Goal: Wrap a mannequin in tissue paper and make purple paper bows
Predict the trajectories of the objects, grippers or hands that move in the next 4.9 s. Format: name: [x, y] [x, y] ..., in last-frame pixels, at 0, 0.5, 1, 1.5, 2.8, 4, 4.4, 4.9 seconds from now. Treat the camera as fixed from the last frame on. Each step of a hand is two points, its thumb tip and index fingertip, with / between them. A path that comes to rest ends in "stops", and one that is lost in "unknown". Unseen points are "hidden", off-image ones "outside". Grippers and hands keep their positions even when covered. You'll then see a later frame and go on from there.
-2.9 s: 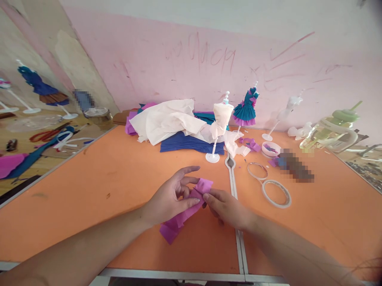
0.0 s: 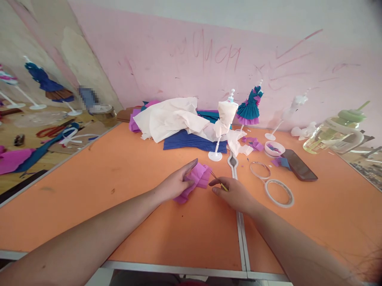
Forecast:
yellow-handled thread snips: [220, 183] [218, 186] [216, 190] [217, 186] [217, 206] [206, 193] stops
long purple paper strip: [191, 182] [196, 186] [197, 188] [192, 189] [193, 184] [194, 191] [193, 186] [193, 192]
left hand: [196, 180]/[197, 160] [191, 189]/[202, 179] [193, 188]/[197, 170] [192, 187]/[187, 190] [198, 180]/[201, 180] [204, 192]/[207, 186] [200, 186]/[203, 180] [204, 193]/[206, 188]
right hand: [215, 187]/[211, 186] [216, 188]/[211, 183] [220, 194]/[211, 182] [215, 189]/[213, 178] [210, 191]/[208, 204] stops

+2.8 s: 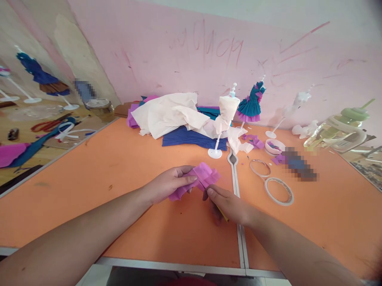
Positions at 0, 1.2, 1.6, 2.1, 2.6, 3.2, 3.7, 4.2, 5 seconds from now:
yellow-handled thread snips: [216, 203] [205, 191] [207, 189] [206, 190] [212, 183] [205, 185] [204, 186] [205, 185] [214, 193]
long purple paper strip: [192, 181] [194, 188] [192, 184] [193, 190] [191, 184] [189, 196] [189, 198] [186, 198] [192, 142]
left hand: [198, 177]/[200, 177] [203, 189]/[206, 183] [199, 183]/[203, 177] [204, 190]/[206, 185] [198, 175]/[202, 173] [202, 185]/[205, 182] [204, 188]/[207, 182] [199, 190]/[204, 176] [200, 174]/[198, 147]
right hand: [209, 189]/[207, 202] [207, 189]/[207, 200] [209, 188]/[208, 201] [209, 188]/[208, 200] [214, 182]/[211, 194] [211, 186]/[209, 196] [209, 188]/[208, 196] [210, 187]/[211, 196] [219, 199]/[212, 175]

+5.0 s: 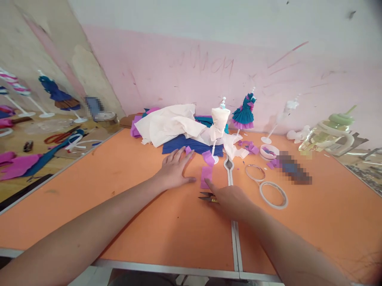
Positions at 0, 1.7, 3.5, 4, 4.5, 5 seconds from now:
yellow-handled thread snips: [209, 197] hidden [270, 132] [267, 133] [264, 135] [261, 138]
long purple paper strip: [188, 150] hidden [250, 140] [244, 157] stops
left hand: [196, 180]/[194, 154] [188, 170]/[195, 167] [205, 199]/[213, 181] [205, 199]/[213, 180] unknown

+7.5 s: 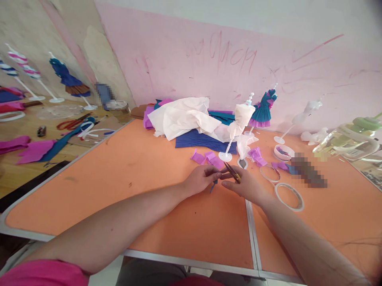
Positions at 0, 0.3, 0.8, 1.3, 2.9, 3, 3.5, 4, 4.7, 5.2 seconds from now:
yellow-handled thread snips: [233, 172] [236, 167] [235, 175] [233, 183] [313, 164] [316, 159] [224, 195] [237, 183] [225, 191] [223, 195]
narrow blue paper scrap: [213, 186] [216, 178] [212, 181] [219, 180] [269, 151] stops
teal paper square: [292, 169] [292, 169] [292, 169] [292, 169] [299, 170] [300, 161] [217, 175] [215, 188] [203, 170] [203, 172]
left hand: [222, 174]/[221, 178] [219, 169]/[218, 166] [219, 169]/[218, 163] [221, 173]/[223, 165] [231, 210]/[242, 188] [231, 205]/[239, 190] [217, 170]/[221, 172] [218, 180]/[219, 183] [213, 174]/[211, 173] [215, 177]/[211, 174]
right hand: [224, 181]/[223, 173] [224, 175]/[228, 179] [224, 181]/[224, 177] [226, 182]/[223, 175] [307, 165]/[310, 168] [301, 163]/[302, 163] [237, 189]/[224, 185] [227, 189]/[226, 188] [226, 192]/[223, 195] [222, 199]/[220, 200]

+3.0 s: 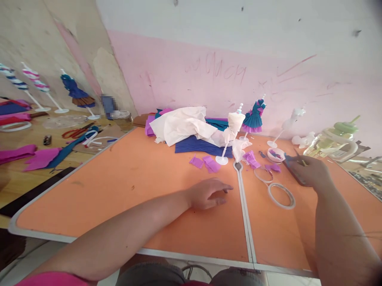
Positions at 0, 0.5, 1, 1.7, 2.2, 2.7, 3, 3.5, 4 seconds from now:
yellow-handled thread snips: [301, 159] [220, 193] [232, 182] [221, 189] [218, 193] [221, 193] stops
teal paper square: [289, 162] [215, 176] [215, 185] [206, 168] [206, 169] [206, 169] [208, 171] stops
left hand: [225, 200]/[233, 188] [213, 170]/[217, 173] [214, 179]/[216, 182] [210, 174]/[208, 173] [211, 176]/[208, 174] [210, 175]/[207, 174] [213, 178]/[210, 176] [214, 180]/[211, 178] [214, 180]/[210, 175]
right hand: [288, 163]/[290, 163] [231, 187]/[220, 184] [223, 187]/[222, 187] [221, 189]/[218, 193] [217, 195]/[216, 197] [220, 189]/[219, 198] stops

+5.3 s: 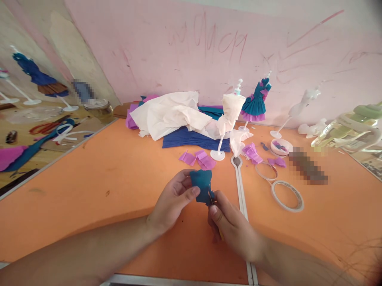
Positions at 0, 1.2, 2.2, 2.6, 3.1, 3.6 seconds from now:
teal paper square: [202, 185] [200, 189] [203, 192] [200, 189] [201, 192] [204, 193]
left hand: [200, 186]/[198, 174] [202, 186]/[196, 168] [207, 192]/[200, 170] [202, 186]/[194, 166] [202, 187]/[195, 167] [206, 194]/[198, 171]

